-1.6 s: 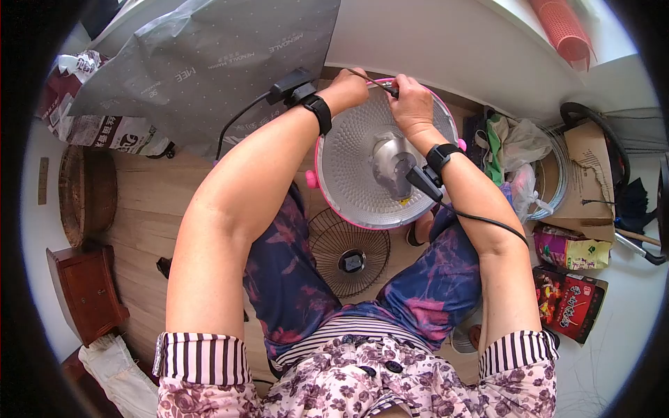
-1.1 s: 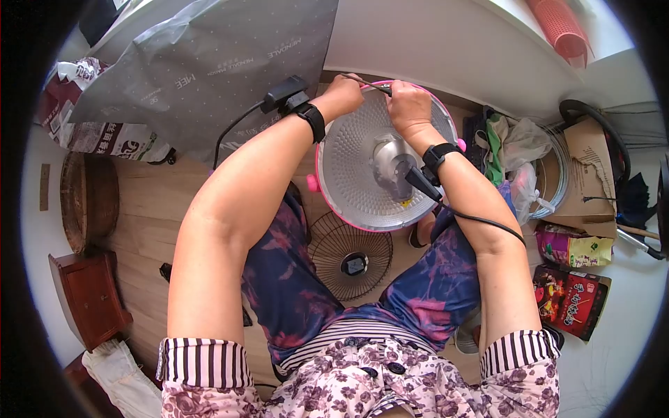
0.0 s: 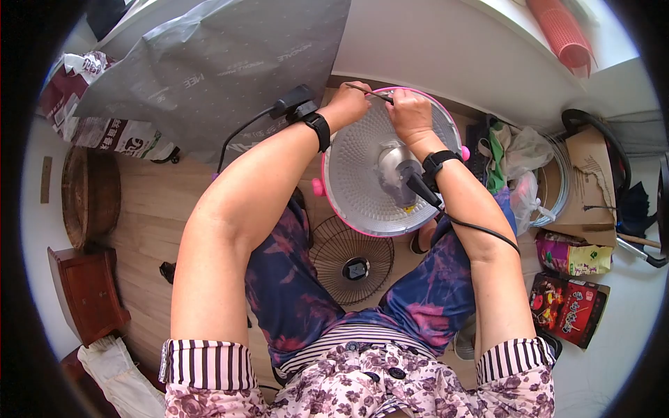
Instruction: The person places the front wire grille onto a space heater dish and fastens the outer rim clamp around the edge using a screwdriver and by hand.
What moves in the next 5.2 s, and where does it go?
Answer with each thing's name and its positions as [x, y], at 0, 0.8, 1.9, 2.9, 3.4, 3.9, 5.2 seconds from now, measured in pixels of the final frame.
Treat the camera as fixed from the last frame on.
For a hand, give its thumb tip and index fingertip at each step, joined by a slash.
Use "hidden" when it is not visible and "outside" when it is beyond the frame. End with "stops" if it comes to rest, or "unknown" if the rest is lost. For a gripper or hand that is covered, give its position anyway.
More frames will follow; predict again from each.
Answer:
black-handled screwdriver: [384, 98] [385, 95] [394, 91] [415, 89] [423, 84] [422, 83] [435, 89]
small metal rim clip: hidden hidden hidden [395, 93] [396, 90] [394, 90] [411, 78]
left hand: [370, 105]/[369, 93] [372, 104]/[370, 91] [371, 103]/[369, 93] [370, 107]/[370, 94] [373, 101]/[373, 90] [378, 71]/[375, 69] [406, 79]/[403, 79]
right hand: [386, 105]/[397, 98] [385, 102]/[396, 97] [389, 95]/[397, 97] [395, 95]/[398, 96] [396, 90]/[399, 92] [398, 92]/[398, 93] [418, 83]/[420, 79]

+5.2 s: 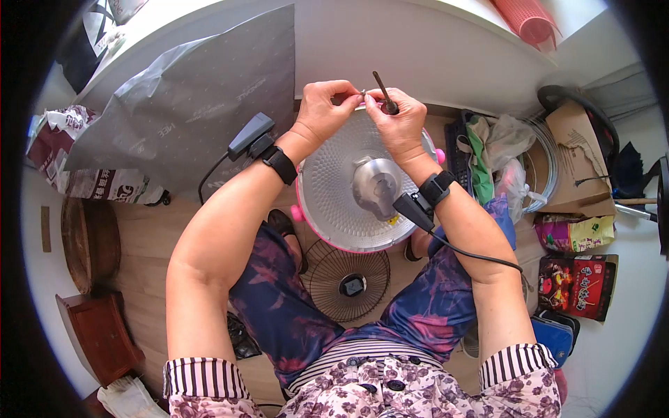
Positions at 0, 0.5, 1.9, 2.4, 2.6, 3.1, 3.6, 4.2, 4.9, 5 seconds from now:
pink-rimmed dish space heater: [367, 180] [367, 180] [367, 180] [367, 180] [367, 180] [369, 180] [373, 178] [374, 172] [380, 171] [381, 171]
black-handled screwdriver: [388, 100] [403, 98] [401, 96] [407, 91] [404, 94] [378, 103] [383, 104] [385, 107] [395, 108] [397, 108]
small metal rim clip: [363, 94] [369, 90] [367, 87] [371, 92] [374, 100] [353, 112] [356, 113] [357, 111] hidden hidden
left hand: [359, 96]/[357, 97] [369, 95]/[362, 95] [364, 92]/[358, 96] [367, 94]/[363, 88] [344, 97]/[336, 89] [348, 113]/[335, 116] [351, 115]/[336, 118] [349, 114]/[338, 114] [353, 123]/[342, 117] [353, 123]/[342, 117]
right hand: [370, 98]/[371, 94] [378, 97]/[377, 96] [373, 93]/[373, 87] [378, 91]/[377, 92] [377, 96]/[376, 98] [361, 113]/[361, 115] [365, 114]/[366, 115] [369, 117]/[370, 119] [378, 119]/[379, 120] [379, 119]/[380, 120]

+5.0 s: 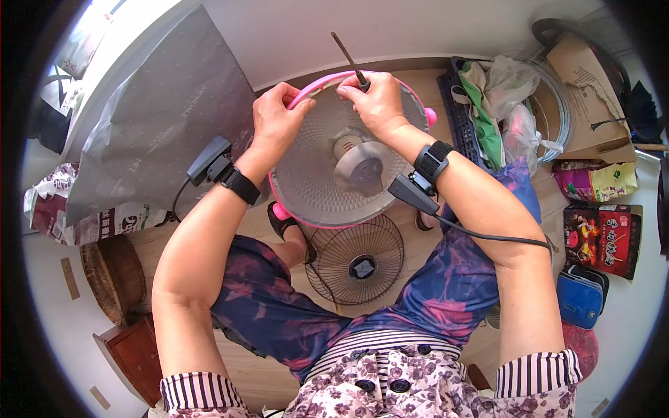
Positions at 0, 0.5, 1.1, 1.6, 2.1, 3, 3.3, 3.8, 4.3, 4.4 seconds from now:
black-handled screwdriver: [358, 72] [355, 73] [353, 72] [356, 71] [352, 72] [350, 77] [351, 78] [340, 90] [346, 81] [351, 71]
left hand: [311, 102]/[299, 98] [310, 99]/[298, 94] [303, 96]/[293, 76] [305, 95]/[302, 83] [305, 96]/[305, 87] [311, 126]/[305, 92] [315, 131]/[303, 89] [313, 127]/[304, 86] [299, 103]/[290, 101] [294, 104]/[287, 100]
right hand: [339, 90]/[342, 90] [338, 89]/[339, 92] [337, 89]/[338, 92] [340, 85]/[343, 89] [337, 89]/[339, 92] [329, 96]/[334, 100] [331, 98]/[336, 103] [325, 111]/[329, 115] [328, 101]/[331, 104] [329, 91]/[332, 94]

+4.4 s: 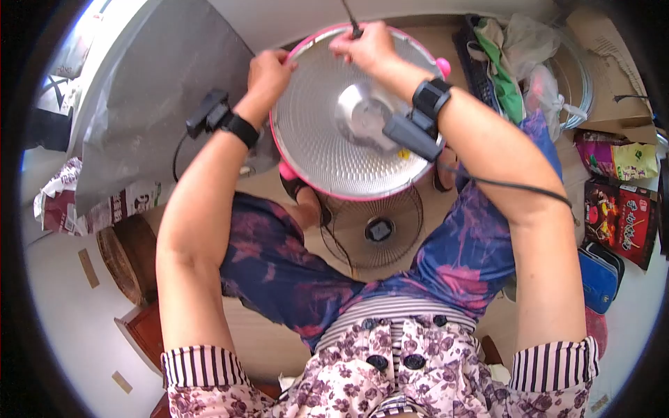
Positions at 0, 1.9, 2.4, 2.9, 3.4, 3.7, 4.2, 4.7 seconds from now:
black-handled screwdriver: [353, 23] hidden hidden hidden outside outside outside hidden
left hand: [296, 62]/[289, 58] [294, 48]/[286, 49] [291, 66]/[282, 53] [291, 78]/[280, 69] [288, 78]/[277, 70] [273, 70]/[264, 78] [279, 74]/[269, 72] [280, 73]/[270, 71]
right hand: [330, 45]/[335, 47] outside outside outside outside outside outside outside

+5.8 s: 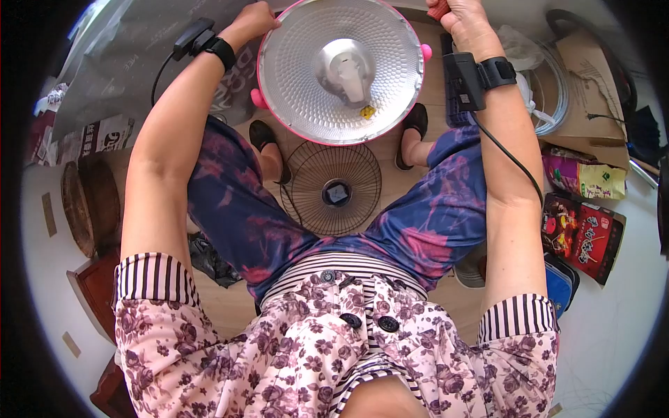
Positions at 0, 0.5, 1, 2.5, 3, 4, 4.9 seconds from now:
left hand: [276, 23]/[269, 21] [277, 24]/[269, 22] [277, 24]/[270, 22] [277, 24]/[270, 23] [277, 25]/[270, 23] [281, 26]/[277, 19] [318, 6]/[306, 3]
right hand: outside outside outside outside outside outside outside/[338, 0]

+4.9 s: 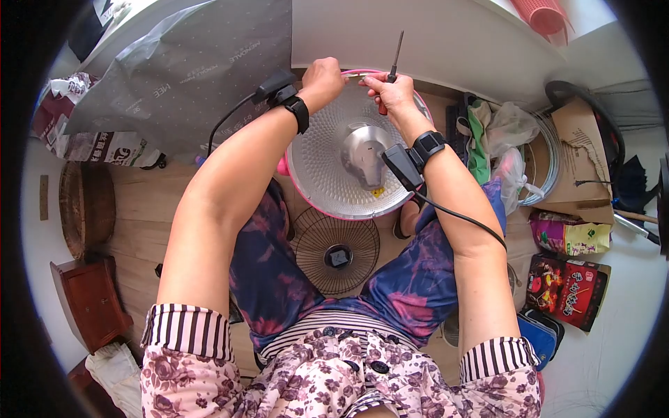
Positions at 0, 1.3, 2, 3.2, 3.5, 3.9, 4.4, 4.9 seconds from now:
left hand: [345, 80]/[334, 74] [355, 78]/[357, 71] [353, 81]/[356, 71] [361, 78]/[354, 70] [357, 72]/[352, 69] stops

